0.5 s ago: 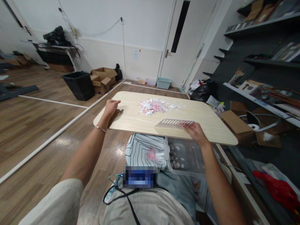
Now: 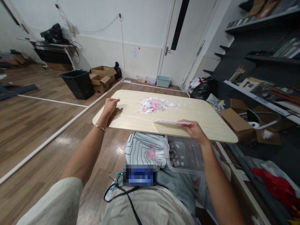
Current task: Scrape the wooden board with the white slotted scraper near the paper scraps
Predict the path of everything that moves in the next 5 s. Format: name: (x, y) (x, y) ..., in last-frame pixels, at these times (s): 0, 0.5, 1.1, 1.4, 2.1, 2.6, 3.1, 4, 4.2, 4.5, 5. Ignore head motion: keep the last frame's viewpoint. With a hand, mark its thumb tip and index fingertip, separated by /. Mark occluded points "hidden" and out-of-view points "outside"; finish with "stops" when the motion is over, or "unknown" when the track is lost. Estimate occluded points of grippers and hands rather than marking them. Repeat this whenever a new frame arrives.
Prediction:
right hand: (179, 125)/(175, 125) (179, 124)/(177, 127) (177, 129)/(174, 129) (178, 127)/(175, 128) (178, 121)/(177, 123) (174, 126)/(173, 125) (174, 125)/(172, 124) (174, 134)/(170, 127) (176, 131)/(171, 129) (175, 127)/(170, 126) (174, 134)/(166, 129)

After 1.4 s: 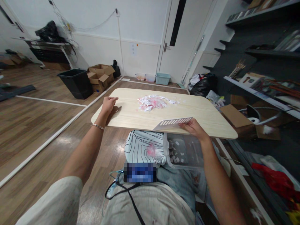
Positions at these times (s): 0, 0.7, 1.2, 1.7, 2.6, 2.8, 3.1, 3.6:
right hand: (177, 124)/(175, 125) (178, 119)/(177, 121) (173, 123)/(172, 122) (174, 123)/(171, 121) (174, 132)/(169, 125) (175, 129)/(170, 126) (175, 124)/(170, 124) (173, 131)/(166, 127)

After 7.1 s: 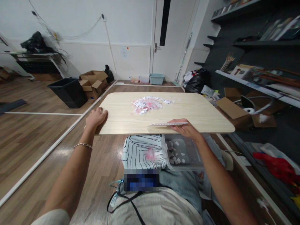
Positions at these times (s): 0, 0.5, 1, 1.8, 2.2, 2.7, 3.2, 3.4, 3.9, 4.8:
right hand: (169, 127)/(166, 128) (167, 126)/(167, 125) (170, 123)/(168, 120) (165, 122)/(162, 123) (167, 122)/(171, 128) (166, 124)/(164, 125) (167, 126)/(164, 126) (167, 125)/(163, 124) (169, 123)/(165, 120) (166, 129)/(166, 131)

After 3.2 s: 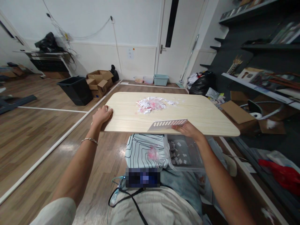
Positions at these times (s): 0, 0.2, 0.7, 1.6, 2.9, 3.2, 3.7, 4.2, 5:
right hand: (170, 127)/(167, 127) (170, 126)/(166, 125) (172, 124)/(168, 121) (169, 130)/(169, 132) (170, 128)/(168, 126) (171, 128)/(169, 125) (170, 128)/(168, 125) (170, 126)/(173, 121) (171, 125)/(170, 123)

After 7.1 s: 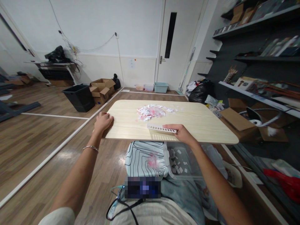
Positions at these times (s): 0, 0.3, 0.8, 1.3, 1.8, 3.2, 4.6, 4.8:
white slotted plastic scraper: (162, 129) (164, 133) (168, 132) (173, 135) (171, 135) (170, 128) (168, 133) (169, 131)
right hand: (168, 132)/(162, 129) (168, 135)/(165, 133) (173, 129)/(169, 132) (174, 133)/(171, 136) (172, 133)/(170, 136) (175, 124)/(178, 123) (172, 130)/(175, 127) (174, 128)/(177, 126)

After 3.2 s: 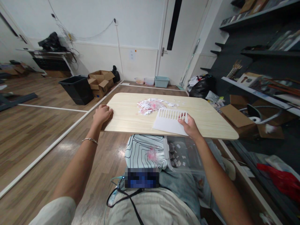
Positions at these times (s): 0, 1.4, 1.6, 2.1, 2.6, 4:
right hand: (176, 118)/(179, 117) (173, 124)/(176, 122) (174, 122)/(177, 120) (174, 118)/(176, 117) stops

